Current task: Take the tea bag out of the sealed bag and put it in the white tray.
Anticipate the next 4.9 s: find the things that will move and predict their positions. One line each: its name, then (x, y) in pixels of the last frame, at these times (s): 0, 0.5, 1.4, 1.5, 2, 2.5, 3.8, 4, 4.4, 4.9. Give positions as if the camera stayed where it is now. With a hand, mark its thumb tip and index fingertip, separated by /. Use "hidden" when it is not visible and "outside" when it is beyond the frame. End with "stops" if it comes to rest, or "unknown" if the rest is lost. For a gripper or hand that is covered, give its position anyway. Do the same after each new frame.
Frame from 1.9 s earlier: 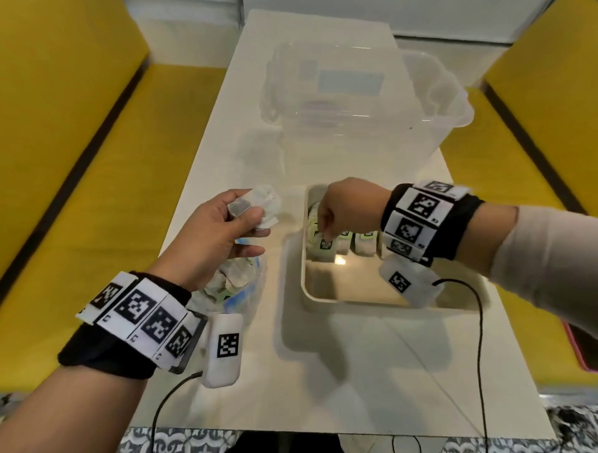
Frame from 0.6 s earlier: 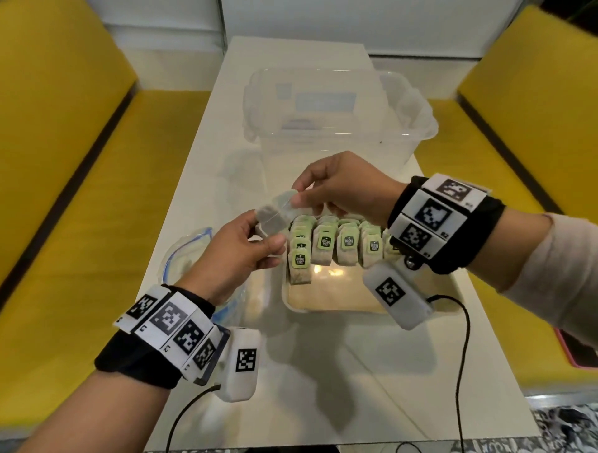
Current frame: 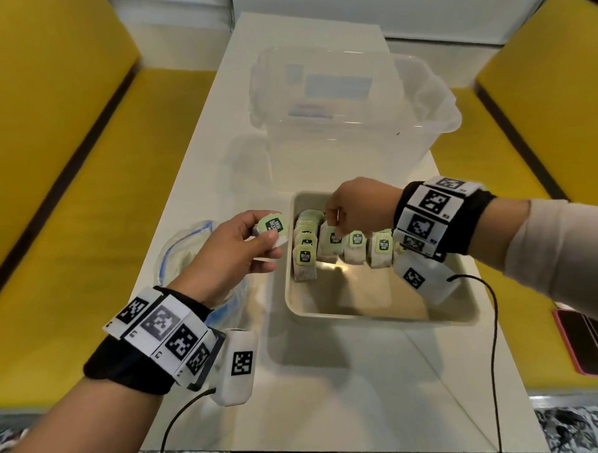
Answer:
clear zip bag with blue seal: (192, 257) (192, 257) (192, 257) (192, 257) (192, 257) (192, 257) (192, 257) (192, 257) (192, 257) (189, 292)
tea bag with green tag: (330, 241) (328, 252) stops
tea bag with green tag: (272, 227) (271, 228) (311, 224) (312, 223) (326, 188) (338, 202) (356, 255) stops
left hand: (274, 227)/(282, 215) (274, 229)/(281, 214) (317, 239)/(316, 234) (314, 233)/(322, 227) (344, 209)/(336, 197) (345, 220)/(347, 208) (292, 252)/(297, 226) (251, 230)/(261, 221) (188, 265)/(202, 246) (175, 291)/(207, 249)
right hand: (335, 232)/(331, 226) (330, 245)/(333, 237) (310, 238)/(291, 223) (314, 234)/(302, 222) (327, 170)/(341, 168) (345, 189)/(349, 179) (364, 232)/(367, 226) (357, 217)/(359, 214) (220, 243)/(215, 247) (214, 288)/(216, 273)

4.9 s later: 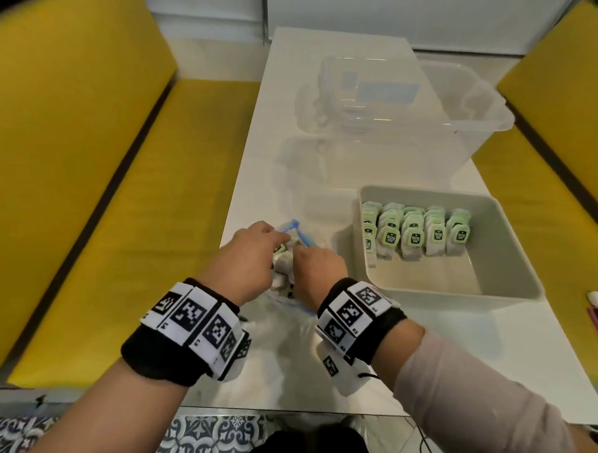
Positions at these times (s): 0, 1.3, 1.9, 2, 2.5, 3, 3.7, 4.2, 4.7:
clear zip bag with blue seal: (286, 265) (297, 242) stops
tea bag with green tag: hidden (381, 204) (440, 189) (443, 182) (450, 172) (449, 160) (456, 164) (465, 165) (488, 184)
tea bag with green tag: hidden (353, 202) (407, 192) (409, 187) (417, 179) (420, 168) (425, 173) (428, 171) (431, 189)
left hand: (266, 267)/(289, 232) (368, 211)/(365, 209) (434, 211)/(434, 197) (434, 205)/(435, 192) (444, 196)/(446, 184) (447, 182)/(452, 172) (454, 183)/(456, 175) (456, 187)/(459, 178) (439, 197)/(443, 198)
right hand: (297, 266)/(294, 254) (375, 207)/(386, 192) (443, 197)/(464, 193) (451, 192)/(468, 189) (458, 184)/(469, 186) (453, 189)/(458, 191) (472, 177)/(472, 179) (473, 182)/(483, 182) (477, 181)/(483, 171)

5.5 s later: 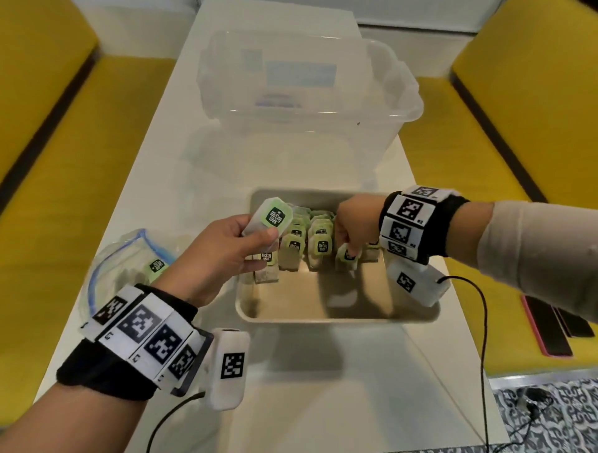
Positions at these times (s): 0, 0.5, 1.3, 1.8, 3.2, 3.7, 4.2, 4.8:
clear zip bag with blue seal: (126, 271) (126, 271) (126, 271) (126, 271) (138, 299) (142, 292) (110, 274) (110, 274)
tea bag with green tag: (348, 256) (334, 258) stops
tea bag with green tag: (268, 219) (283, 227) (377, 246) (373, 247) (349, 261) stops
tea bag with green tag: hidden hidden hidden hidden hidden hidden (127, 253) (179, 263)
left hand: (274, 228)/(282, 224) (289, 243)/(284, 236) (270, 250)/(272, 220) (260, 256)/(265, 224) (113, 308)/(110, 259) (109, 292)/(110, 248) (110, 250)/(125, 230) (165, 274)/(174, 253)
right hand: (346, 255)/(345, 243) (345, 238)/(348, 224) (380, 239)/(376, 234) (381, 229)/(379, 231) (136, 310)/(151, 299) (157, 287)/(158, 279) (141, 242)/(146, 234) (177, 269)/(154, 245)

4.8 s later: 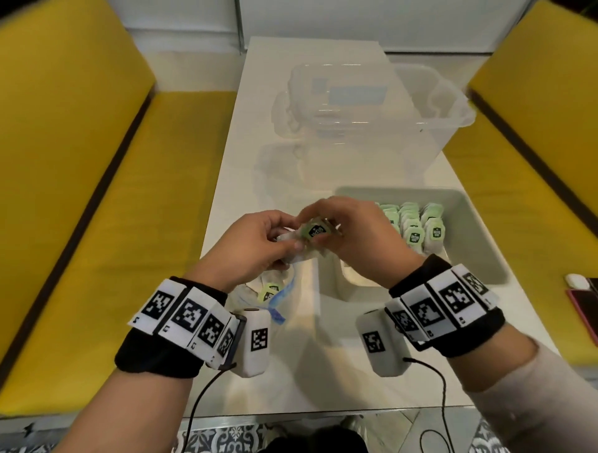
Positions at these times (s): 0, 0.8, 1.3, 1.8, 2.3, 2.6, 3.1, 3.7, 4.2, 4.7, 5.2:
clear zip bag with blue seal: (267, 290) (267, 290) (267, 290) (267, 290) (267, 290) (267, 290) (267, 290) (267, 290) (259, 273) (265, 276) (271, 263)
tea bag with green tag: (317, 232) (371, 245) stops
tea bag with green tag: (292, 243) (331, 243) (333, 245) (350, 220) (392, 228) (391, 245) stops
left hand: (302, 242)/(307, 227) (328, 236)/(330, 241) (328, 240)/(329, 243) (346, 216)/(346, 209) (343, 246)/(343, 227) (343, 248)/(341, 229) (344, 249)/(343, 229) (269, 221)/(271, 218) (243, 289)/(250, 239) (240, 280)/(258, 237) (239, 206)/(248, 201)
right hand: (312, 238)/(296, 220) (378, 230)/(373, 231) (369, 232)/(372, 232) (358, 220)/(347, 207) (395, 219)/(389, 211) (400, 237)/(391, 238) (397, 229)/(399, 228) (339, 205)/(342, 201) (265, 288)/(256, 278) (261, 301)/(257, 286) (255, 243)/(272, 241)

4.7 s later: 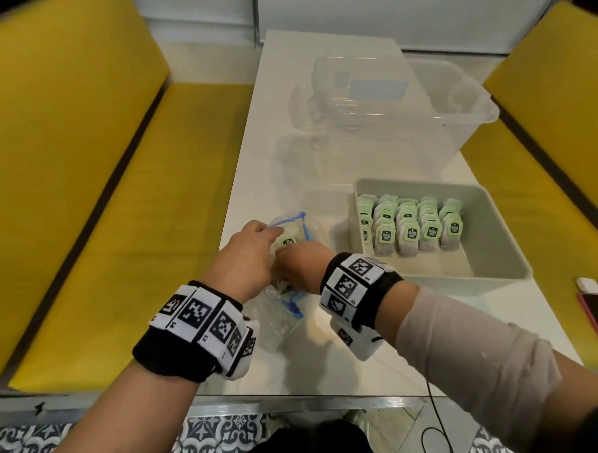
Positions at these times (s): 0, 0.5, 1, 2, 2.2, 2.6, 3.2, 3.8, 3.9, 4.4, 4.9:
clear zip bag with blue seal: (288, 262) (311, 240) stops
tea bag with green tag: hidden hidden (349, 203) (435, 191) (448, 206) (483, 218) (449, 241) stops
tea bag with green tag: hidden hidden hidden hidden hidden hidden hidden (414, 204) (426, 201) (447, 195) (466, 189)
tea bag with green tag: hidden (282, 228) (317, 191) (396, 188) (410, 187) (393, 197) (382, 208) (397, 206) (407, 205) (417, 203) (423, 198)
left hand: (264, 264)/(282, 224) (272, 189)/(279, 185) (328, 199)/(335, 185) (403, 192)/(412, 186) (418, 190)/(424, 181) (395, 199)/(405, 191) (387, 209)/(390, 200) (403, 207)/(409, 198) (414, 208)/(419, 199) (425, 206)/(430, 194) (411, 192)/(440, 189)
right hand: (283, 286)/(278, 272) (283, 227)/(301, 225) (335, 204)/(334, 198) (425, 200)/(413, 184) (426, 188)/(428, 186) (458, 208)/(459, 205) (443, 236)/(439, 230) (434, 220)/(432, 205) (432, 207)/(422, 191) (455, 191)/(459, 186) (478, 181)/(466, 185)

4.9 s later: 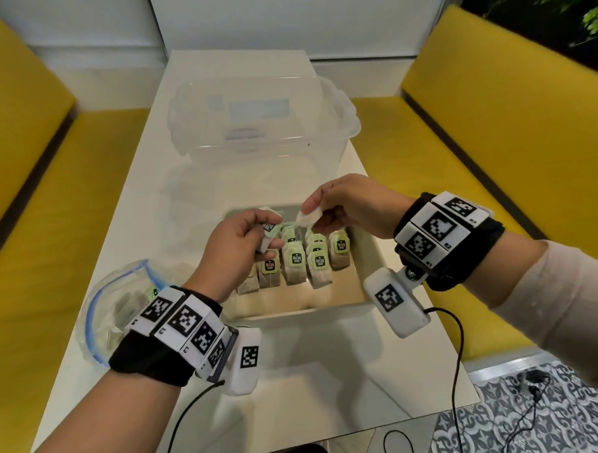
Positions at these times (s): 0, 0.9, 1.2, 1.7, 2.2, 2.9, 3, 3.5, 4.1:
tea bag with green tag: (308, 218) (300, 206) (308, 201) (312, 200) (318, 193) (341, 197) (340, 199) (331, 198) (334, 219)
tea bag with green tag: (268, 232) (276, 238) (268, 221) (278, 225) (288, 229) (308, 239) (309, 241) (304, 236) (326, 237)
left hand: (258, 226)/(280, 221) (282, 207)/(294, 214) (288, 214)/(293, 208) (299, 201)/(300, 203) (300, 197)/(303, 212) (325, 215)/(329, 220) (328, 218)/(333, 225) (321, 215)/(326, 216) (321, 230)/(320, 233)
right hand: (320, 207)/(306, 213) (295, 218)/(294, 217) (304, 209)/(298, 209) (308, 199)/(300, 204) (310, 204)/(305, 198) (329, 208)/(328, 199) (332, 203)/(332, 201) (324, 214)/(325, 206) (337, 211)/(337, 206)

